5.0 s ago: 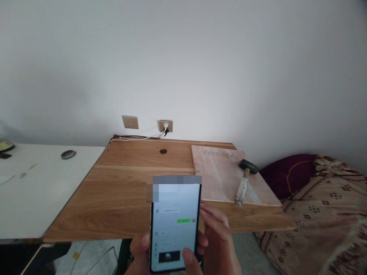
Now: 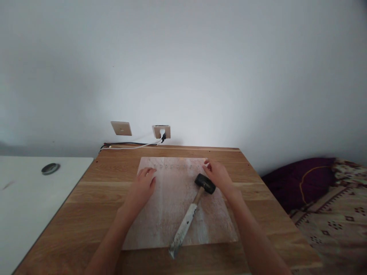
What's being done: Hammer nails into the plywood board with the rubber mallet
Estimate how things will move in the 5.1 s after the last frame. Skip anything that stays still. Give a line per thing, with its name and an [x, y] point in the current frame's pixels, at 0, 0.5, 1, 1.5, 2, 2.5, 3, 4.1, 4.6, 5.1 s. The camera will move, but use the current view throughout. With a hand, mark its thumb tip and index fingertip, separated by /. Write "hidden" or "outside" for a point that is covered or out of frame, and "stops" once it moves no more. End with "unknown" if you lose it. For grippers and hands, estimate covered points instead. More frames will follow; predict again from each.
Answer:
plywood board: [177, 200] [175, 200] [174, 200] [174, 200] [174, 200] [174, 200] [174, 200] [174, 200] [175, 198] [137, 194]
bunch of small nails: [175, 165] [175, 165] [175, 165] [170, 166] [167, 166] [170, 164] [169, 175] [174, 187] [180, 205] [180, 205]
left hand: [152, 178]/[156, 172] [157, 164]/[159, 166] [160, 165]/[158, 166] [160, 167]/[160, 170] [160, 162]/[160, 166] [166, 164]/[164, 166] [169, 167]/[170, 168] [175, 176]/[178, 182] [151, 225]/[155, 214] [107, 222]/[111, 213]
right hand: [204, 167]/[203, 165] [193, 166]/[190, 167] [186, 165]/[183, 167] [180, 166]/[177, 167] [174, 165]/[170, 166] [176, 160]/[171, 161] [168, 169]/[160, 168] [188, 211]/[187, 208] [213, 217]/[215, 203] [176, 216]/[176, 201]

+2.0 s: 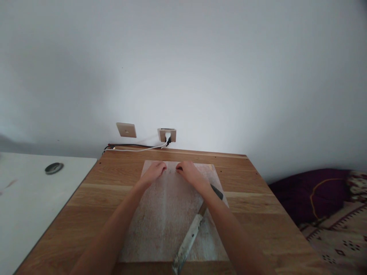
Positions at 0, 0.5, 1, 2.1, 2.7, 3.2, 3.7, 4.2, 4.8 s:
plywood board: [177, 208] [177, 208] [177, 208] [177, 208] [179, 206] [141, 200] [131, 200] [176, 216] [185, 220]
rubber mallet: [198, 218] [198, 218] [198, 218] [198, 218] [198, 218] [198, 218] [198, 218] [198, 218] [218, 241]
bunch of small nails: [172, 171] [175, 169] [174, 181] [178, 193] [185, 214] stops
left hand: [166, 167]/[165, 171] [171, 169]/[169, 171] [174, 172]/[175, 174] [181, 183]/[184, 189] [155, 236]/[159, 223] [108, 229]/[113, 219] [68, 240]/[87, 220] [127, 233]/[131, 223] [172, 209]/[180, 208]
right hand: [179, 170]/[175, 171] [182, 166]/[176, 166] [174, 176]/[166, 174] [195, 223]/[192, 218] [220, 231]/[223, 215] [180, 226]/[181, 209] [174, 225]/[173, 212] [226, 237]/[226, 228] [215, 247]/[215, 228]

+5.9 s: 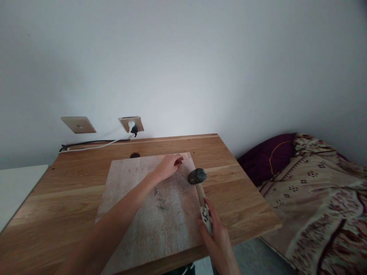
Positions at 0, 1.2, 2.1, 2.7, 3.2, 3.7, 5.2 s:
rubber mallet: [203, 206] [197, 190] [194, 193] [193, 193] [193, 193] [185, 189] [201, 214]
small nail: hidden hidden [156, 183] [171, 164] [171, 165] [170, 162] hidden
left hand: [177, 165]/[184, 162] [177, 166]/[181, 160] [148, 188]/[150, 188] [169, 166]/[174, 165] [169, 166]/[174, 166] [168, 166]/[173, 160] [163, 172]/[166, 171]
right hand: [203, 218]/[204, 199] [191, 193]/[190, 186] [189, 194]/[189, 188] [188, 194]/[188, 190] [188, 194]/[188, 190] [180, 191]/[181, 184] [196, 215]/[195, 204]

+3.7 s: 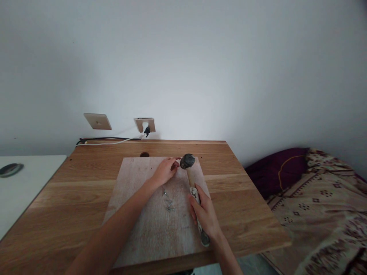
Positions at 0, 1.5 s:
rubber mallet: [194, 192] [208, 216]
left hand: [176, 168]/[181, 162] [171, 173]/[174, 173]
right hand: [188, 194]/[188, 187] [203, 219]/[201, 209]

